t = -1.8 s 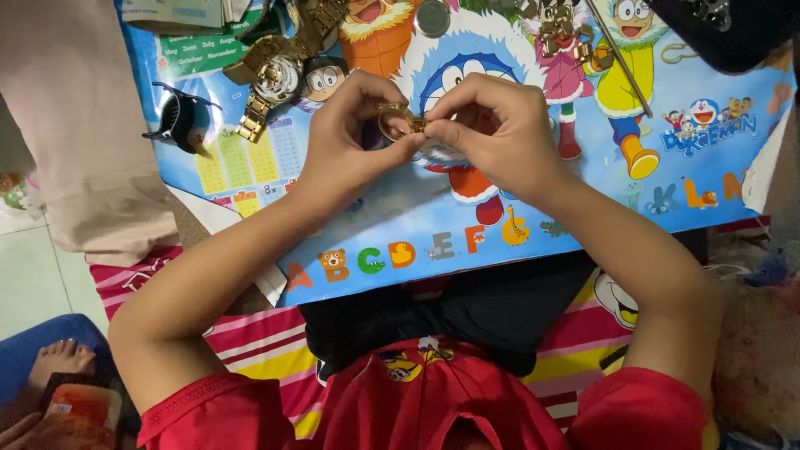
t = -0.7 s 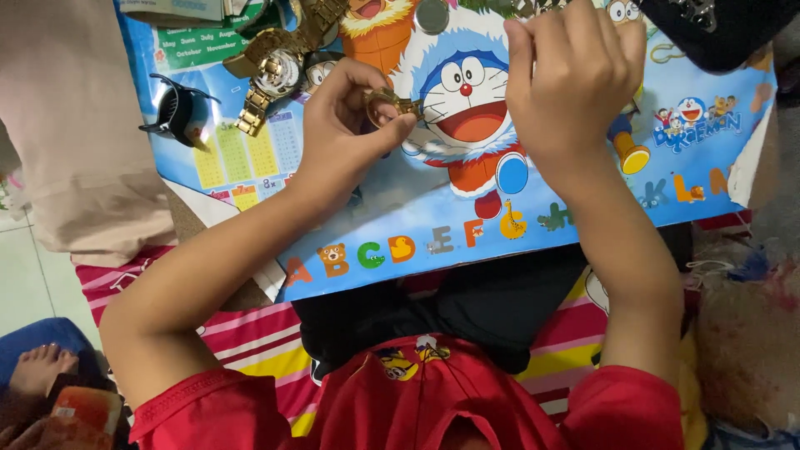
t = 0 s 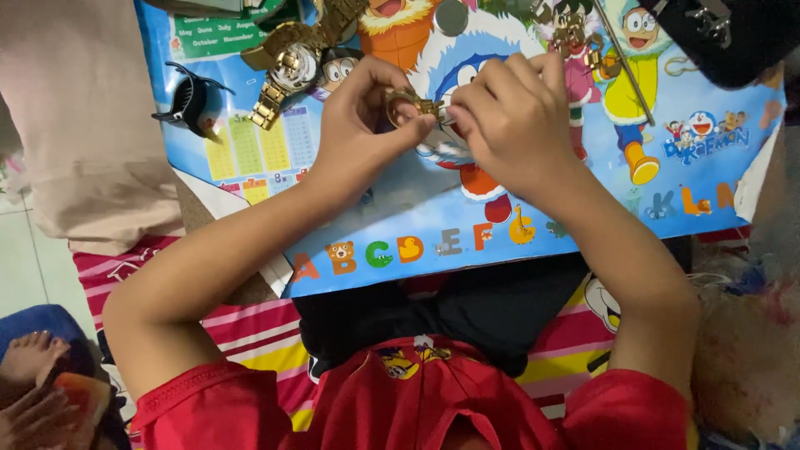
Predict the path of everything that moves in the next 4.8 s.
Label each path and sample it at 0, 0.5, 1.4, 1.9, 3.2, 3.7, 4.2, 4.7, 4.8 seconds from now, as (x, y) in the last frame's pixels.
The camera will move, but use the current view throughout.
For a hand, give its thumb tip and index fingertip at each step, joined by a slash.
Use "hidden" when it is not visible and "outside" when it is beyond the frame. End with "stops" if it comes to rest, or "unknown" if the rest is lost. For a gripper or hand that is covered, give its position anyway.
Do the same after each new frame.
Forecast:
gold watch case with short band piece: (409, 108) (413, 109) (417, 107) (416, 107) (413, 110) (413, 111) (412, 111) (426, 127) (427, 129)
left hand: (427, 128)/(407, 93) (429, 127)/(411, 93) (434, 126)/(419, 91) (433, 124)/(415, 91) (435, 122)/(420, 95) (436, 127)/(418, 98) (434, 127)/(417, 97) (447, 147)/(433, 114) (447, 148)/(432, 116)
right hand: (460, 100)/(459, 102) (460, 103)/(458, 97) (558, 63)/(577, 52) (549, 98)/(553, 62) (573, 158)/(574, 169) (572, 165)/(582, 162) (566, 173)/(586, 147) (484, 138)/(487, 114) (471, 140)/(467, 117)

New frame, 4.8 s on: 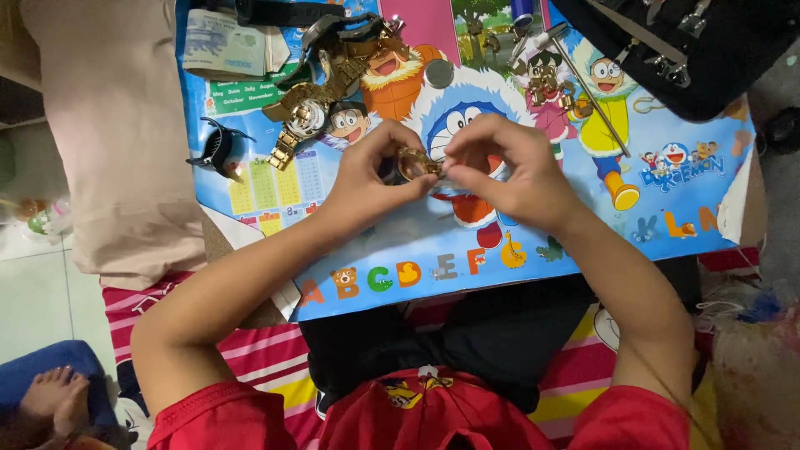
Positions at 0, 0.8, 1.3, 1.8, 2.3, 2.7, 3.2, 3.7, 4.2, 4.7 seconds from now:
left hand: (435, 180)/(420, 154) (433, 185)/(425, 160) (431, 181)/(422, 156) (430, 177)/(422, 151) (430, 175)/(425, 149) (421, 156)/(423, 143) (424, 156)/(426, 143) (428, 166)/(426, 149) (427, 182)/(421, 162) (431, 192)/(425, 170)
right hand: (454, 171)/(448, 152) (447, 167)/(437, 145) (441, 170)/(429, 166) (432, 175)/(428, 154) (434, 171)/(433, 161) (433, 168)/(434, 153) (439, 169)/(444, 155) (443, 175)/(453, 167) (445, 178)/(452, 173) (446, 181)/(454, 180)

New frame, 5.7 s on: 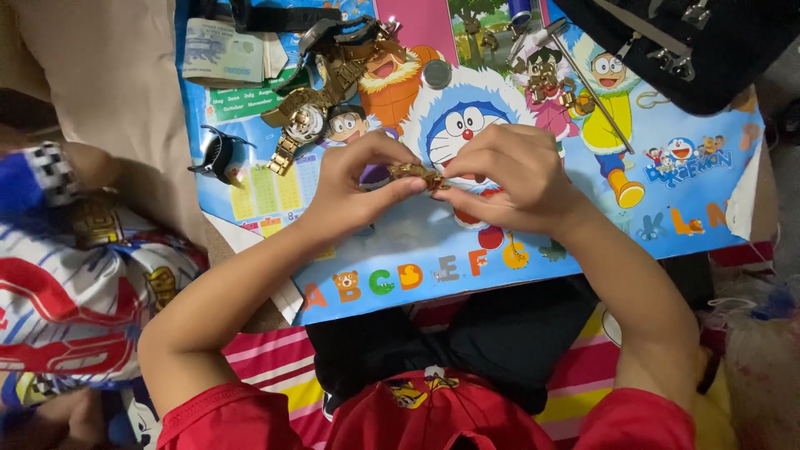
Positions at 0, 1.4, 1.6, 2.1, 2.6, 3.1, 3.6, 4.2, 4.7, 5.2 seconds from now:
gold watch case with short band piece: (415, 175) (403, 150) (398, 145) (392, 151) (397, 175) (397, 180) (398, 183) (392, 160) (389, 157) (402, 168)
small metal hammer: (592, 91) (567, 56) (570, 66) (576, 92) (497, 106) (488, 133) (499, 160) (507, 137) (494, 142) (493, 141)
left hand: (420, 186)/(414, 163) (407, 152)/(397, 131) (404, 146)/(394, 126) (400, 154)/(394, 130) (419, 187)/(411, 161) (416, 191)/(406, 174) (416, 192)/(408, 179) (407, 175)/(380, 154) (395, 163)/(371, 143) (399, 163)/(385, 149)
right hand: (442, 179)/(448, 175) (584, 55)/(587, 52) (583, 52)/(587, 41) (557, 88)/(549, 70) (472, 116)/(464, 108) (459, 134)/(453, 132) (465, 164)/(469, 171) (462, 127)/(467, 134) (451, 133)/(455, 136) (424, 177)/(408, 141)

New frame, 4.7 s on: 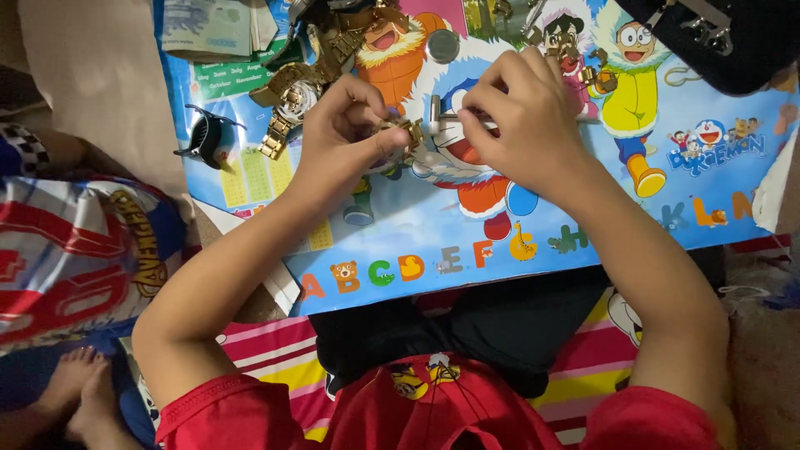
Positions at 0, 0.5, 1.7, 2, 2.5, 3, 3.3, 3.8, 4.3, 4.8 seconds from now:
gold watch case with short band piece: (398, 134) (412, 147) (415, 162) (419, 165) (419, 177) (418, 164) (418, 165) (393, 126) (410, 153) (422, 152)
left hand: (405, 141)/(379, 118) (409, 142)/(394, 125) (433, 174)/(414, 150) (436, 177)/(429, 175) (430, 171)/(429, 181) (432, 160)/(429, 170) (432, 154)/(430, 170) (389, 118)/(393, 129) (416, 150)/(412, 153) (434, 158)/(428, 153)
right hand: (467, 107)/(471, 111) (436, 157)/(419, 117) (438, 160)/(437, 170) (446, 159)/(452, 183) (447, 171)/(476, 193) (442, 174)/(464, 190) (443, 174)/(468, 192) (451, 168)/(464, 175) (446, 166)/(443, 153) (449, 162)/(438, 159)

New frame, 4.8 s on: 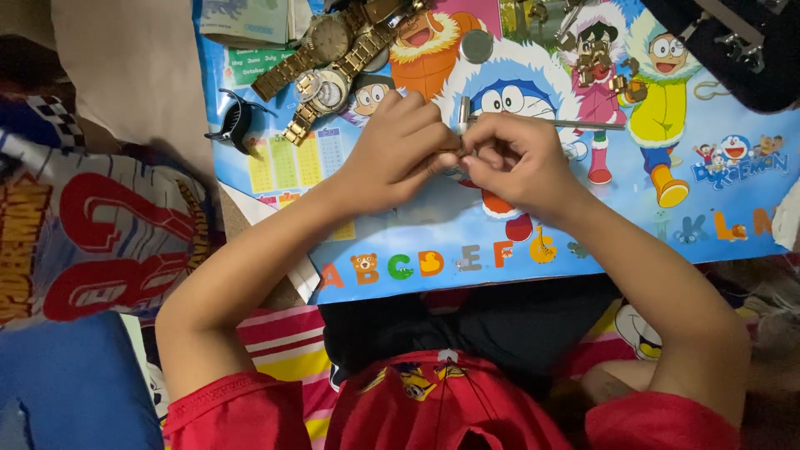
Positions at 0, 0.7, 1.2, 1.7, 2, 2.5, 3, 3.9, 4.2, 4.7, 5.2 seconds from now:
gold watch case with short band piece: (446, 150) (439, 142) (441, 148) (441, 149) (440, 155) hidden hidden (430, 150) (429, 155) (439, 139) (440, 137)
left hand: (462, 157)/(454, 152) (454, 152)/(458, 130) (450, 153)/(453, 140) (451, 158)/(453, 144) (452, 161)/(446, 147) (455, 172)/(450, 164) (453, 178)/(444, 180) (438, 131)/(436, 120) (439, 136)/(441, 111) (440, 140)/(442, 150) (436, 135)/(438, 143)
right hand: (472, 162)/(461, 158) (469, 149)/(455, 144) (467, 147)/(458, 140) (468, 149)/(456, 137) (471, 151)/(456, 148) (476, 158)/(458, 161) (484, 156)/(459, 164) (456, 147)/(451, 134) (443, 163)/(452, 142) (461, 136)/(465, 148) (467, 144)/(462, 140)

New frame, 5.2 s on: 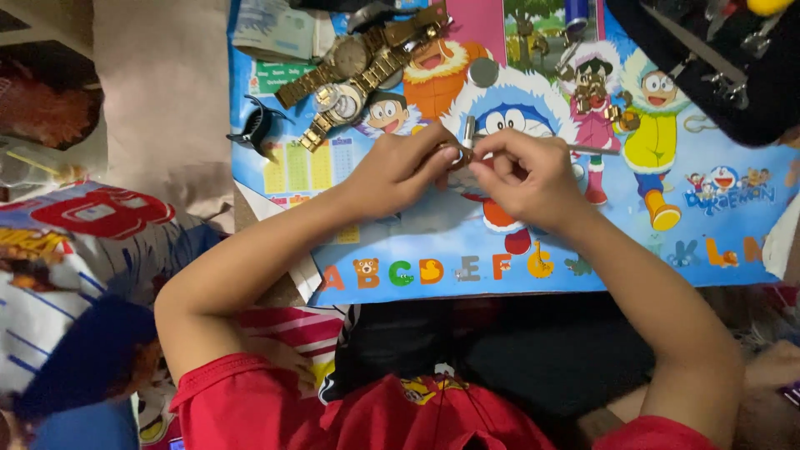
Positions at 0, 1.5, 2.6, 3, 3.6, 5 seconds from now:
gold watch case with short band piece: (455, 156) (464, 158) (445, 133) (455, 143) (461, 150) (423, 106)
left hand: (452, 153)/(453, 162) (459, 160)/(457, 159) (442, 129)/(446, 132) (451, 143)/(452, 144) (457, 153)/(452, 150) (429, 110)/(436, 108)
right hand: (479, 165)/(474, 160) (479, 174)/(476, 169) (480, 147)/(465, 126) (481, 149)/(473, 142) (477, 160)/(474, 158) (461, 164)/(456, 149)

